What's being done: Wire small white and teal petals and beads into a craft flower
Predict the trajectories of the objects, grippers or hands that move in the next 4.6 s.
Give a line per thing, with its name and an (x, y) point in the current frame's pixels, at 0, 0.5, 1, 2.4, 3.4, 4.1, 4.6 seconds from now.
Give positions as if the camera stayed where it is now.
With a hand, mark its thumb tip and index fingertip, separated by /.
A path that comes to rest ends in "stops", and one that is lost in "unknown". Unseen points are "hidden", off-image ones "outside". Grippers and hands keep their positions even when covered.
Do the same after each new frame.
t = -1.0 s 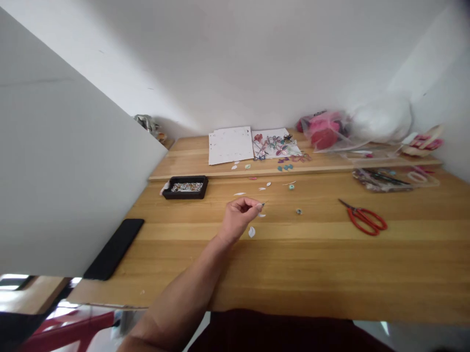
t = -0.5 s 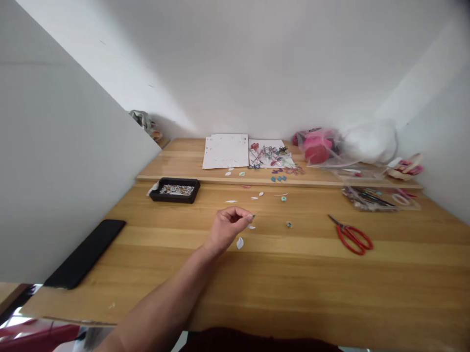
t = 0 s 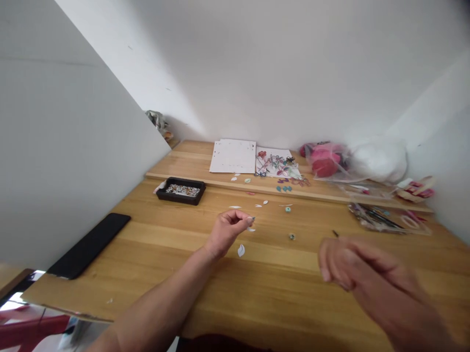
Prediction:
wire flower piece with white and teal petals: (253, 222) (250, 219) (251, 220) (252, 223) (257, 229) (260, 231) (263, 235)
left hand: (254, 218)/(250, 222) (252, 215)/(248, 219) (252, 217)/(249, 219) (255, 220)/(251, 223) (261, 226)/(255, 228) (262, 230)/(256, 229) (265, 233)/(260, 235)

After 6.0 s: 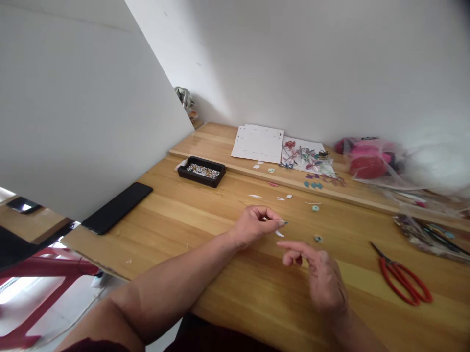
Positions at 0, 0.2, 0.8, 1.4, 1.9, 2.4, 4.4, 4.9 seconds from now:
wire flower piece with white and teal petals: (283, 225) (283, 224) (273, 213) (282, 226) (298, 247) (297, 250) (287, 226) (289, 224)
left hand: (288, 223)/(279, 224) (287, 223)/(279, 223) (276, 211)/(269, 212) (285, 224)/(278, 224) (299, 245)/(293, 245) (297, 249)/(291, 249) (283, 225)/(283, 229) (284, 224)/(283, 228)
right hand: (315, 247)/(281, 246) (290, 248)/(272, 260) (321, 234)/(327, 258) (376, 319)/(357, 301) (392, 337)/outside (382, 331)/outside unknown

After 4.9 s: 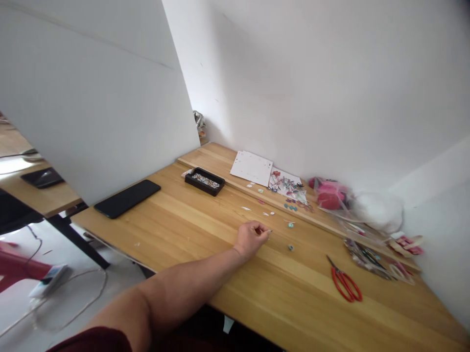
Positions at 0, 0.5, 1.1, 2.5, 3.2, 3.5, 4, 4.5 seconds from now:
wire flower piece with white and teal petals: (270, 232) (269, 231) (265, 228) (265, 228) (267, 229) (266, 231) (269, 233) (288, 218)
left hand: (267, 232)/(266, 235) (267, 230)/(265, 234) (263, 226)/(261, 228) (263, 226)/(262, 230) (265, 228)/(263, 230) (265, 228)/(264, 231) (267, 231)/(264, 233) (289, 217)/(282, 218)

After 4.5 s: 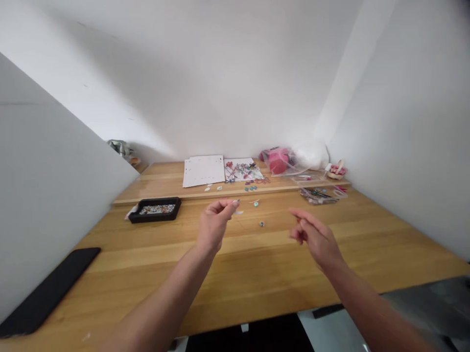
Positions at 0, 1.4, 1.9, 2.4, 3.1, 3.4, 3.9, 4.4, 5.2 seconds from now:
wire flower piece with white and teal petals: (239, 204) (231, 175) (227, 175) (227, 173) (219, 169) (220, 168) (222, 169) (224, 171) (233, 175)
left hand: (238, 203)/(235, 207) (229, 170)/(229, 174) (223, 169)/(223, 172) (225, 169)/(224, 173) (219, 164)/(217, 167) (220, 163)/(218, 167) (221, 164)/(219, 167) (224, 166)/(222, 171) (232, 169)/(231, 174)
right hand: (300, 220)/(290, 211) (230, 177)/(230, 163) (230, 177)/(232, 181) (235, 175)/(239, 179) (229, 183)/(235, 186) (235, 189)/(240, 192) (254, 221)/(252, 217) (270, 209)/(269, 205) (234, 175)/(235, 174)

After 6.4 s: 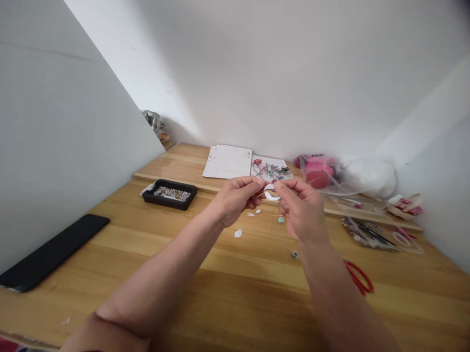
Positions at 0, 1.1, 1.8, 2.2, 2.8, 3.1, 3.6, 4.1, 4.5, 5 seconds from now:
wire flower piece with white and teal petals: (270, 192) (270, 192) (266, 188) (266, 191) (269, 204) (263, 194) (267, 203) (263, 195) (263, 195) (268, 202)
left hand: (269, 180)/(266, 191) (274, 186)/(266, 192) (268, 182)/(262, 187) (267, 186)/(261, 190) (271, 206)/(268, 209) (266, 187)/(260, 191) (268, 202)/(263, 204) (267, 193)/(261, 194) (263, 194)/(258, 195) (271, 200)/(265, 201)
right hand: (275, 182)/(278, 189) (273, 183)/(277, 190) (271, 187)/(271, 192) (275, 193)/(273, 197) (273, 194)/(276, 201) (266, 196)/(268, 203) (274, 196)/(275, 199) (267, 195)/(271, 201) (269, 198)/(269, 201) (269, 194)/(272, 200)

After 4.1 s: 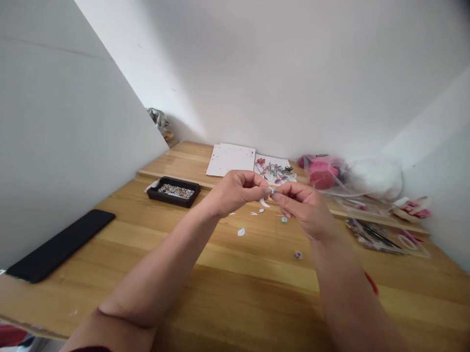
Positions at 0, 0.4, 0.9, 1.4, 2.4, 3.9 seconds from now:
wire flower piece with white and teal petals: (268, 195) (267, 195) (272, 201) (269, 197) (272, 203) (273, 198)
left hand: (272, 192)/(266, 194) (267, 193)/(262, 194) (275, 200)/(269, 200) (269, 194)/(263, 196) (272, 203)/(266, 205) (276, 195)/(268, 197)

